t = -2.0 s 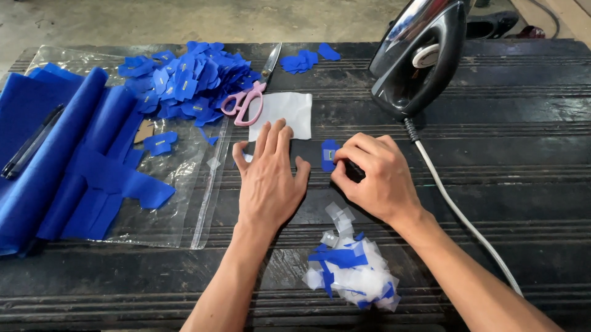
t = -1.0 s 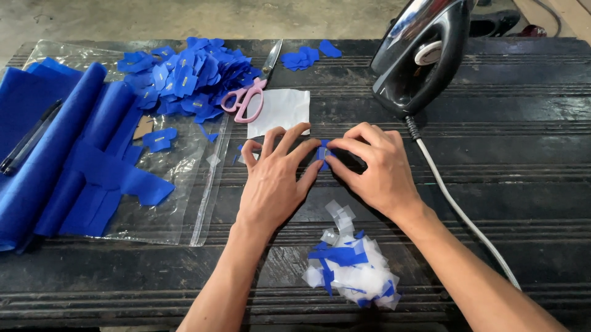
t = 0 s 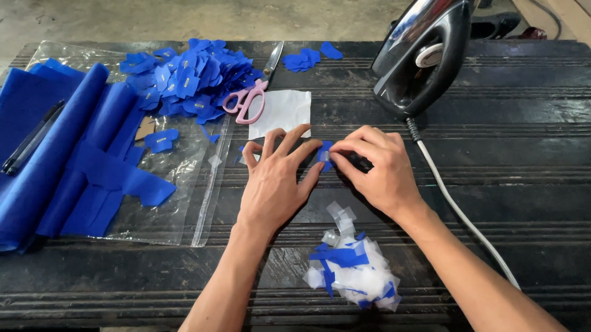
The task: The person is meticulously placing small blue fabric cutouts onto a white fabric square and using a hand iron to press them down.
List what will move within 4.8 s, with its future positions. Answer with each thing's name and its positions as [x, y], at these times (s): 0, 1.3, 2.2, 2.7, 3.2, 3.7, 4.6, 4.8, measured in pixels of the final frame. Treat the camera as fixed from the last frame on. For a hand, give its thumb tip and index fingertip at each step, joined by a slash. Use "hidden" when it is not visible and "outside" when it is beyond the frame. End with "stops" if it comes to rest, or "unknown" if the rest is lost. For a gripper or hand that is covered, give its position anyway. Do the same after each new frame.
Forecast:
blue shirt-shaped cutout: [324, 156] [333, 156] [324, 148] [329, 141] [332, 141] [331, 143] stops
small clear transfer film: [325, 157] [335, 220] stops
left hand: [320, 165]/[320, 147] [327, 163]/[328, 150] [324, 150]/[317, 117] [323, 143]/[309, 115] [324, 142]/[316, 119] stops
right hand: [331, 153]/[331, 152] [333, 140]/[328, 122] [333, 146]/[338, 126] [340, 136]/[346, 122] [334, 145]/[337, 124] [335, 145]/[333, 125] stops

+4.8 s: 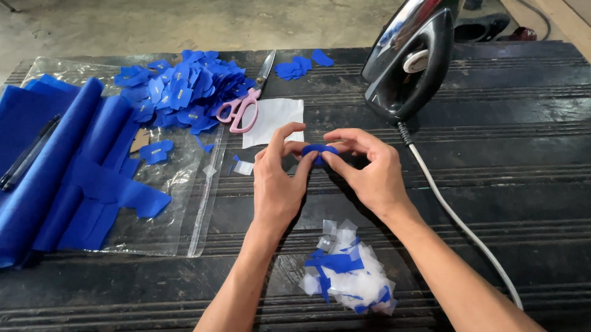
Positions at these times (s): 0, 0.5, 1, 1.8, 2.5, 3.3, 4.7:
blue shirt-shaped cutout: [319, 153] hidden hidden [174, 125] stops
blue shirt-shaped cutout: [322, 58] [322, 58] [322, 58] [322, 58] [322, 64] [331, 118] [320, 163]
left hand: [316, 155]/[305, 128] [218, 102]/[221, 100] [202, 109]/[176, 106] [303, 151]/[305, 146] [300, 153]/[302, 144] [296, 153]/[300, 149] [284, 156]/[294, 150]
right hand: [323, 155]/[324, 136] [334, 149]/[324, 140] [334, 150]/[325, 142] [325, 130]/[315, 125] [304, 89]/[316, 73] [327, 139]/[330, 124] [328, 165]/[324, 159]

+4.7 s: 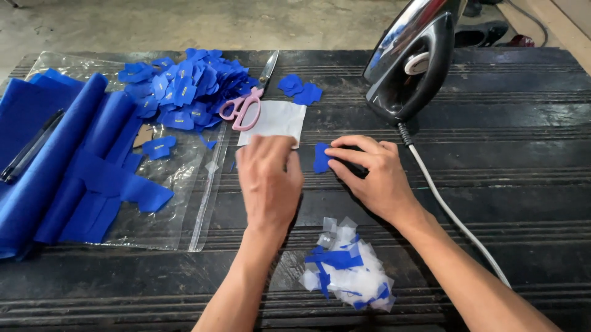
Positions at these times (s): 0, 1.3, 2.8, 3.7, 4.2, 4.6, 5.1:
left hand: [288, 151]/[297, 146] [238, 146]/[239, 145] [323, 148]/[327, 141] [331, 156]/[331, 144] [327, 155]/[330, 146] [328, 151]/[327, 147] [305, 139]/[310, 132]
right hand: [330, 161]/[327, 155] [333, 159]/[329, 152] [333, 153]/[332, 142] [337, 150]/[331, 133] [329, 159]/[333, 156] [329, 158]/[334, 154] [333, 151]/[336, 146]

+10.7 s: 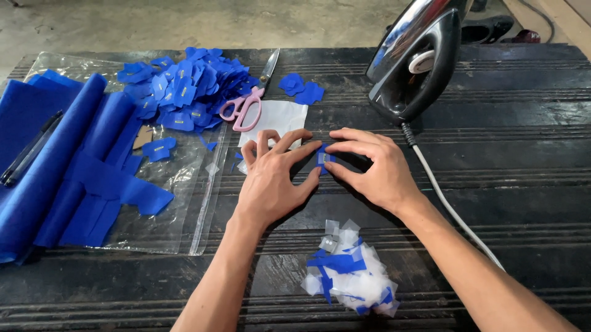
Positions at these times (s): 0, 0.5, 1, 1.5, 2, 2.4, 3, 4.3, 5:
black clothes iron: [416, 61] [416, 61] [416, 61] [416, 61] [416, 61] [416, 61] [416, 61] [416, 61] [374, 65]
white fabric square: [275, 123] [275, 123] [281, 125] [312, 143] [321, 149] [324, 153] [324, 159] stops
left hand: [317, 173]/[320, 146] [317, 167]/[318, 137] [289, 149]/[289, 134] [317, 159]/[326, 154] [287, 141]/[291, 133] [299, 151]/[295, 150] stops
right hand: [327, 166]/[325, 150] [326, 166]/[327, 148] [327, 166]/[326, 140] [347, 138]/[331, 126] [356, 134]/[339, 134] [358, 133]/[343, 136] [344, 156]/[348, 146] [411, 83]/[447, 94] [381, 60]/[395, 67]

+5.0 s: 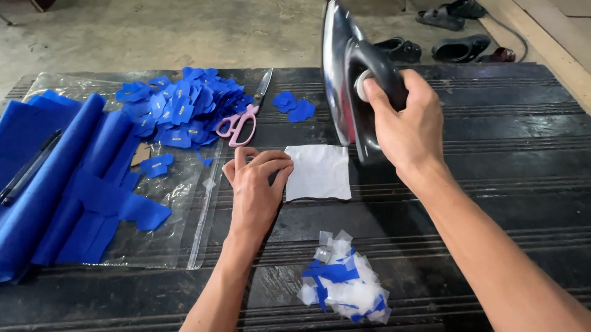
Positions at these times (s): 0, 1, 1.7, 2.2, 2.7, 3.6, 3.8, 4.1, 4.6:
black clothes iron: [360, 88] [379, 182] [391, 187] [394, 184] [393, 187] [393, 186] [398, 165] [391, 85] [395, 71]
right hand: [366, 83]/[379, 89] [365, 137]/[406, 134] [365, 157]/[406, 149] [369, 151]/[410, 145] [368, 153]/[407, 145] [367, 153]/[406, 146] [377, 115]/[411, 140] [423, 48]/[417, 86] [417, 60]/[413, 71]

